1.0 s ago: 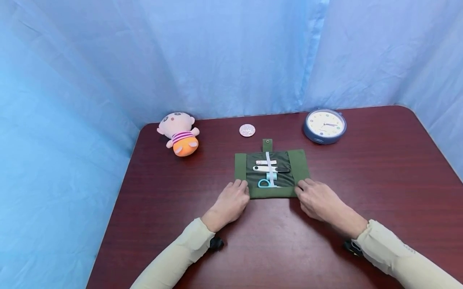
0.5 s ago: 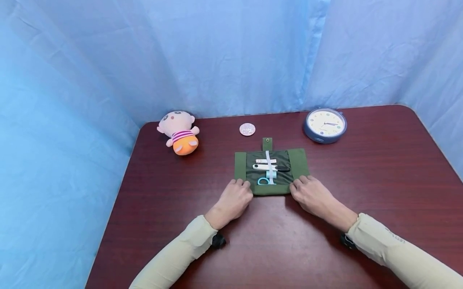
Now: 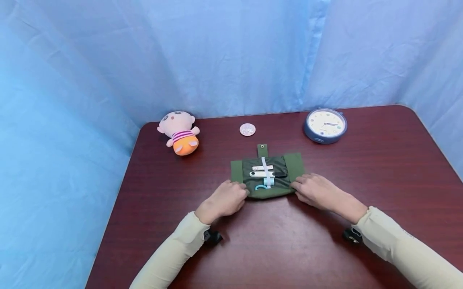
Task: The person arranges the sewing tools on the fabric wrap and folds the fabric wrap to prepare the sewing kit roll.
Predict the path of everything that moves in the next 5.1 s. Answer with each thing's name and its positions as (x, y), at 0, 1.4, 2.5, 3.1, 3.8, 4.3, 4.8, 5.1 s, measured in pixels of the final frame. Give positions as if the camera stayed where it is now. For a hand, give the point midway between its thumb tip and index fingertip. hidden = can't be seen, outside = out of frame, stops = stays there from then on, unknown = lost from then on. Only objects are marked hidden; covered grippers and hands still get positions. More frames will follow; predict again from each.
left hand: (246, 198) (239, 184) (238, 177) (261, 189) (260, 193) (260, 189) (259, 184) (259, 184)
right hand: (297, 189) (290, 179) (289, 171) (288, 172) (275, 192) (275, 189) (273, 167) (265, 163)

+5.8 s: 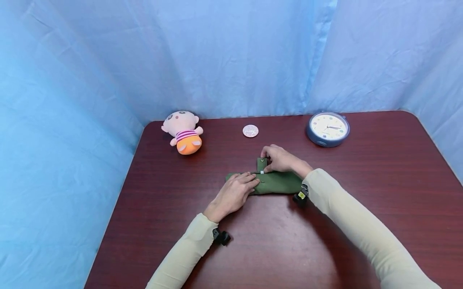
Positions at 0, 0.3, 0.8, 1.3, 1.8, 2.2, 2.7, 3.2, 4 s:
right hand: (266, 164) (266, 162) (268, 170) (267, 175) (267, 179) (267, 181) (267, 184) (267, 187) (270, 185)

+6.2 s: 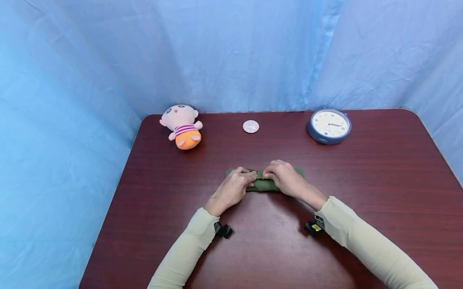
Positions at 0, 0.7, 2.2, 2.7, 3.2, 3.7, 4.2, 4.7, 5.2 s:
right hand: (266, 176) (267, 179) (265, 185) (268, 180) (267, 177) (266, 177) (267, 178) (267, 185) (269, 184)

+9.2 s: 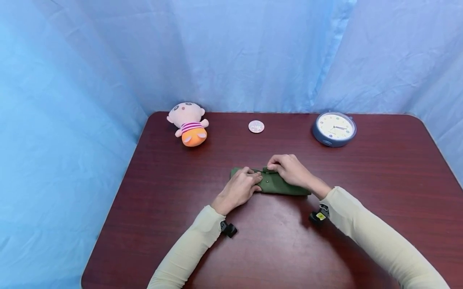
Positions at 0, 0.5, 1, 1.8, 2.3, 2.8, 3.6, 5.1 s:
right hand: (271, 168) (272, 173) (271, 174) (271, 176) (270, 184) (272, 179) (272, 179) (283, 183)

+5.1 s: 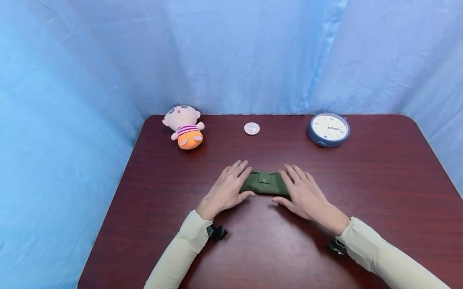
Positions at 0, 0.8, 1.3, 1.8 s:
right hand: (278, 184) (276, 194) (285, 189) (294, 186)

